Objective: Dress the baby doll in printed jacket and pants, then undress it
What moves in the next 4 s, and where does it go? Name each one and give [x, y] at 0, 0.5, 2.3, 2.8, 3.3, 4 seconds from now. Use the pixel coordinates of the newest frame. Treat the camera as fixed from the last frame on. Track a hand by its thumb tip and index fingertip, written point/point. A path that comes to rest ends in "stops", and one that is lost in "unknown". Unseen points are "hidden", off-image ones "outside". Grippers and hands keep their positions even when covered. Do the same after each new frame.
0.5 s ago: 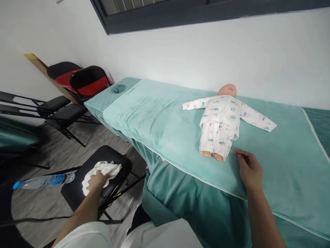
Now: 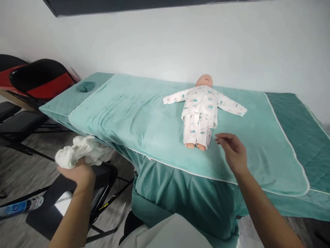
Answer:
crumpled cream garment: [114, 169] [184, 129] [244, 119] stops
right hand: [219, 139]/[218, 136] [182, 142]/[190, 114] unknown

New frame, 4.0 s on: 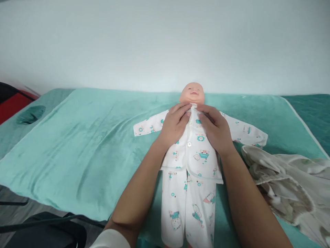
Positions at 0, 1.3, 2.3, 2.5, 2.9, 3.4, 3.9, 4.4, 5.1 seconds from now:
left hand: [189, 113]/[195, 107] [188, 114]/[194, 108] [188, 113]/[195, 109] [188, 113]/[195, 109] [188, 114]/[196, 109] [189, 114]/[196, 110] [189, 114]/[197, 110] [191, 115]/[196, 116] [192, 122]/[195, 124]
right hand: [200, 115]/[196, 110] [197, 119]/[193, 107] [197, 119]/[195, 114] [197, 118]/[193, 115] [199, 116]/[193, 112] [196, 120]/[192, 106] [195, 119]/[192, 106] [197, 119]/[195, 107] [201, 117]/[194, 124]

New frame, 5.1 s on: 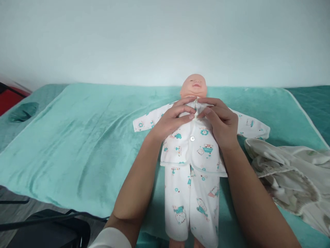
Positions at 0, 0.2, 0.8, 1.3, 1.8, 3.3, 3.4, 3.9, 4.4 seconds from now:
left hand: [195, 115]/[198, 117] [196, 116]/[198, 118] [197, 117]/[197, 119] [202, 119]/[201, 125] [194, 143]/[193, 142] [193, 142]/[190, 143] [193, 142]/[189, 143] [194, 142]/[188, 142] [193, 141]/[192, 142]
right hand: [205, 109]/[197, 117] [205, 109]/[195, 115] [205, 108]/[202, 115] [207, 107]/[205, 110] [203, 127]/[201, 136] [195, 139]/[193, 140] [195, 140]/[194, 141] [195, 142]/[193, 141] [194, 144]/[193, 144]

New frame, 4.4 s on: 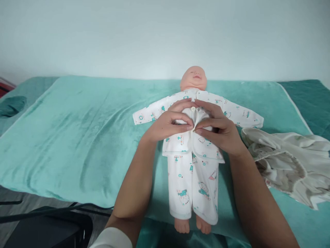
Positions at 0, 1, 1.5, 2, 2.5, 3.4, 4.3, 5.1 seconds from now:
baby doll: [193, 138] [193, 138] [193, 138] [193, 138] [193, 138] [193, 138] [197, 135] [200, 137]
printed baby jacket: [193, 123] [194, 122] [213, 113] [216, 106] [220, 109] [220, 111] [167, 130] [170, 132]
left hand: [195, 129]/[194, 130] [194, 118]/[188, 118] [159, 97]/[156, 99] [172, 104]/[171, 107] [159, 108]/[164, 106] [163, 105]/[169, 97] [162, 102]/[164, 103] [159, 104]/[161, 104]
right hand: [196, 131]/[195, 131] [198, 128]/[201, 127] [230, 106]/[228, 108] [216, 108]/[216, 109] [225, 110]/[226, 97] [227, 99]/[223, 96] [167, 105]/[167, 107] [168, 111]/[169, 107]

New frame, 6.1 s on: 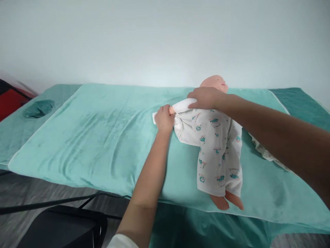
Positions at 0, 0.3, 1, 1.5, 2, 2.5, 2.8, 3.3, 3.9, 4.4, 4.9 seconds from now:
baby doll: [218, 131] [215, 132] [205, 130] [205, 130] [201, 130] [201, 129] [198, 127] [199, 128] [203, 131] [206, 131] [219, 130]
printed baby jacket: [185, 128] [185, 128] [241, 120] [247, 121] [250, 124] [250, 121] [248, 123] [252, 123] [251, 123] [247, 124] [243, 125]
left hand: [169, 113]/[169, 106] [173, 114]/[173, 105] [168, 113]/[167, 106] [207, 104]/[210, 101] [224, 109]/[224, 108] [220, 108]/[221, 105] [212, 104]/[215, 99] [210, 103]/[214, 98] [213, 107]/[217, 103] [215, 108]/[218, 105] [198, 103]/[196, 98]
right hand: [189, 106]/[189, 102] [186, 107]/[185, 104] [229, 113]/[225, 103] [232, 107]/[231, 104] [233, 107]/[229, 105] [236, 108]/[232, 105] [240, 111]/[235, 105] [243, 109]/[244, 104] [243, 108]/[243, 103] [241, 107]/[238, 104] [227, 108]/[223, 105]

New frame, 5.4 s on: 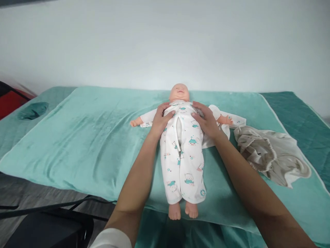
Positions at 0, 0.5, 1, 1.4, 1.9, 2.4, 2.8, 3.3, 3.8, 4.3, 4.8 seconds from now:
printed baby pants: [182, 153] [179, 159] [181, 164] [181, 164] [185, 174] [185, 173] [183, 159] [182, 156] [183, 162] [184, 167] [184, 171]
left hand: [173, 112]/[171, 107] [175, 114]/[172, 116] [168, 117]/[169, 116] [166, 120]/[167, 118] [165, 146]/[164, 146] [168, 138]/[165, 137] [169, 123]/[166, 124] [170, 126]/[168, 129] [173, 140]/[168, 141] [172, 138]/[168, 140] [172, 157]/[168, 159]
right hand: [192, 114]/[192, 107] [177, 116]/[184, 110] [201, 122]/[207, 133] [192, 133]/[201, 135] [196, 135]/[199, 135] [198, 134]/[199, 133] [197, 126]/[199, 123] [193, 128]/[201, 122] [194, 130]/[200, 128] [192, 151]/[203, 155] [195, 146]/[199, 145]

